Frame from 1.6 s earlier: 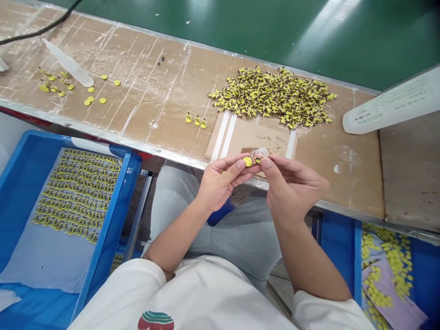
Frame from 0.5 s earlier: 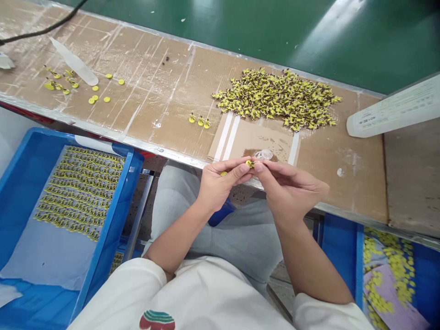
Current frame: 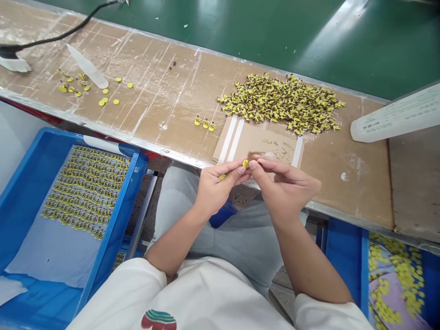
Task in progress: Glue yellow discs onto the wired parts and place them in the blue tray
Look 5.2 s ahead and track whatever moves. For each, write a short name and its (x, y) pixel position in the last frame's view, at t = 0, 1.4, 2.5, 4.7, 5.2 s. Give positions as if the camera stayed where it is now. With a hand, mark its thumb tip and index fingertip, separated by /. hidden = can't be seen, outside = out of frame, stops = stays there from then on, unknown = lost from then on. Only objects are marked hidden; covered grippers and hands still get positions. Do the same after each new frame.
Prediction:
yellow disc: (245, 164) hidden (212, 136) stops
yellow and brown wired part: (248, 165) (215, 134) stops
yellow disc: hidden (182, 165) (244, 169) hidden hidden
left hand: (248, 167)/(249, 157) (178, 149)/(188, 143) (240, 176)/(241, 166) unknown
right hand: (252, 165)/(259, 161) (211, 135)/(213, 132) (246, 169)/(251, 161) (275, 123)/(276, 125) (277, 125)/(276, 125)

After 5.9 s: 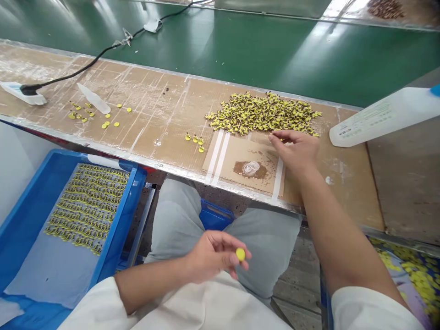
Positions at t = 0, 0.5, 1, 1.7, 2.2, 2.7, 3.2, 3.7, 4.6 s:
yellow disc: (240, 254) (218, 158) (214, 158) (216, 158) (216, 158) (231, 170) (240, 181) stops
yellow and brown wired part: (271, 135) (255, 162) (251, 163) (256, 158) (256, 158) (287, 168) (259, 179) (245, 181) (241, 183)
left hand: (238, 261)/(242, 249) (218, 160)/(217, 154) (213, 158)/(216, 154) (215, 158)/(218, 154) (217, 159)/(218, 155) (230, 171)/(230, 164) (239, 182)/(241, 174) stops
right hand: (271, 138)/(271, 134) (258, 162)/(260, 159) (254, 162)/(256, 160) (256, 162)/(257, 158) (257, 162)/(259, 157) (291, 163)/(291, 162) (263, 179)/(271, 173) (250, 183)/(259, 177) (244, 187)/(251, 179)

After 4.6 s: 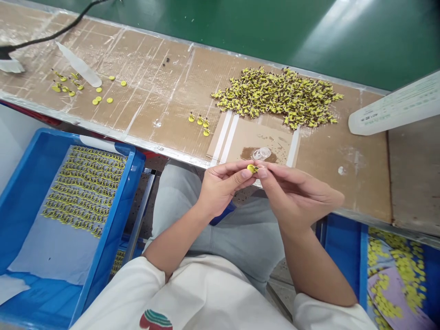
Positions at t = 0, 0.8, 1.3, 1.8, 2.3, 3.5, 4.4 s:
yellow disc: (250, 169) (243, 166) (234, 163) (225, 161) (216, 157) hidden (189, 129)
yellow and brown wired part: (255, 169) (246, 166) (237, 163) (227, 161) (218, 156) hidden (190, 126)
yellow disc: hidden hidden hidden hidden hidden (161, 166) (207, 168)
left hand: (253, 171)/(252, 162) (245, 170)/(243, 161) (235, 166)/(232, 159) (223, 165)/(223, 155) (211, 161)/(210, 151) (152, 147)/(159, 140) (202, 166)/(210, 157)
right hand: (258, 173)/(269, 165) (249, 168)/(256, 161) (238, 163)/(246, 158) (227, 160)/(235, 155) (214, 155)/(221, 150) (187, 129)/(192, 120) (209, 167)/(216, 160)

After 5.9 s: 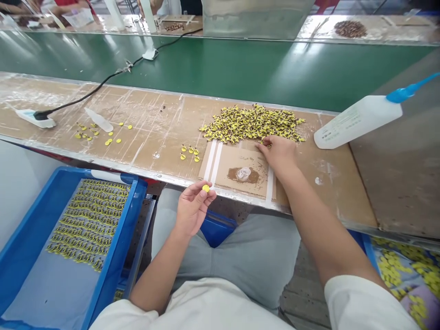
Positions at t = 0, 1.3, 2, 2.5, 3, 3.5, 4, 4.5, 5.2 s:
yellow disc: (206, 188) (204, 166) (209, 161) (210, 161) (210, 160) (210, 160) (209, 161) (234, 181) (236, 187)
yellow and brown wired part: (264, 141) (261, 153) (246, 167) (244, 169) (249, 168) (247, 165) (255, 164) (269, 175) (244, 186)
left hand: (206, 190)/(205, 183) (206, 169)/(204, 163) (211, 162)/(209, 156) (211, 163)/(210, 156) (211, 162)/(210, 156) (211, 162)/(210, 155) (210, 163)/(209, 156) (234, 181)/(233, 174) (235, 187)/(239, 179)
right hand: (259, 145)/(261, 142) (261, 153)/(265, 149) (248, 168)/(248, 165) (246, 168)/(246, 166) (251, 171)/(250, 166) (248, 171)/(245, 165) (256, 166)/(257, 160) (274, 172)/(274, 171) (249, 185)/(254, 181)

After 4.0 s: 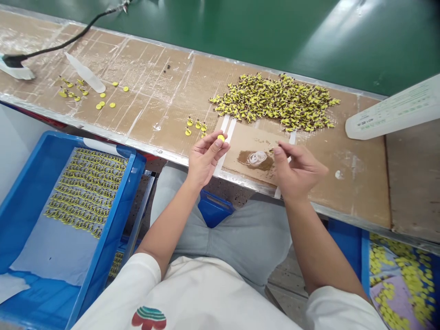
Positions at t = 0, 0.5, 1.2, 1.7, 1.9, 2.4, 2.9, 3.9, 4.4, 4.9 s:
yellow disc: (221, 138) (250, 164) (253, 172) (251, 172) (251, 172) (250, 172) (248, 172) (211, 176) (185, 174) (185, 168)
yellow and brown wired part: (275, 147) (299, 162) (266, 172) (260, 171) (259, 171) (257, 172) (252, 173) (214, 176) (188, 173) (188, 167)
left hand: (223, 140)/(221, 132) (251, 165)/(250, 156) (253, 172)/(258, 163) (251, 172)/(256, 163) (251, 172)/(255, 163) (250, 171)/(253, 165) (249, 174)/(251, 166) (211, 183)/(213, 167) (185, 184)/(185, 167) (185, 177)/(187, 162)
right hand: (277, 149)/(278, 142) (309, 158)/(305, 157) (273, 171)/(280, 167) (267, 172)/(274, 166) (267, 170)/(273, 164) (261, 175)/(269, 167) (256, 177)/(264, 169) (219, 177)/(225, 172) (192, 172)/(198, 168) (190, 167)/(197, 164)

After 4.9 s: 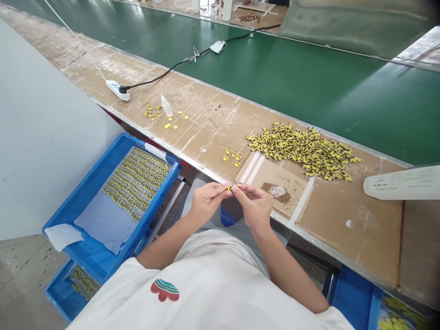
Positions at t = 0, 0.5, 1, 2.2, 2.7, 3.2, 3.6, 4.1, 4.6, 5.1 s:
yellow disc: (230, 188) (233, 184) (234, 185) (235, 175) (236, 165) hidden hidden hidden hidden hidden
yellow and brown wired part: (232, 188) (235, 184) (236, 185) (237, 174) (238, 165) hidden hidden hidden hidden hidden
bunch of assembled yellow disc parts: (233, 154) (233, 154) (233, 154) (233, 154) (233, 154) (231, 153) (223, 154) (213, 154) (122, 220) (126, 221)
left hand: (230, 194)/(234, 185) (232, 190)/(236, 182) (235, 193)/(239, 184) (222, 189)/(217, 172) (194, 188)/(192, 179) (186, 193)/(185, 185) (178, 198)/(180, 192) (145, 217)/(146, 213) (109, 224)/(116, 219) (118, 219)/(118, 217)
right hand: (233, 188)/(236, 186) (236, 184)/(239, 182) (238, 185)/(240, 184) (238, 175)/(238, 175) (234, 169)/(240, 166) (223, 155)/(235, 147) (222, 149)/(227, 151) (202, 146)/(210, 151) (106, 215)/(123, 216) (110, 220)/(120, 217)

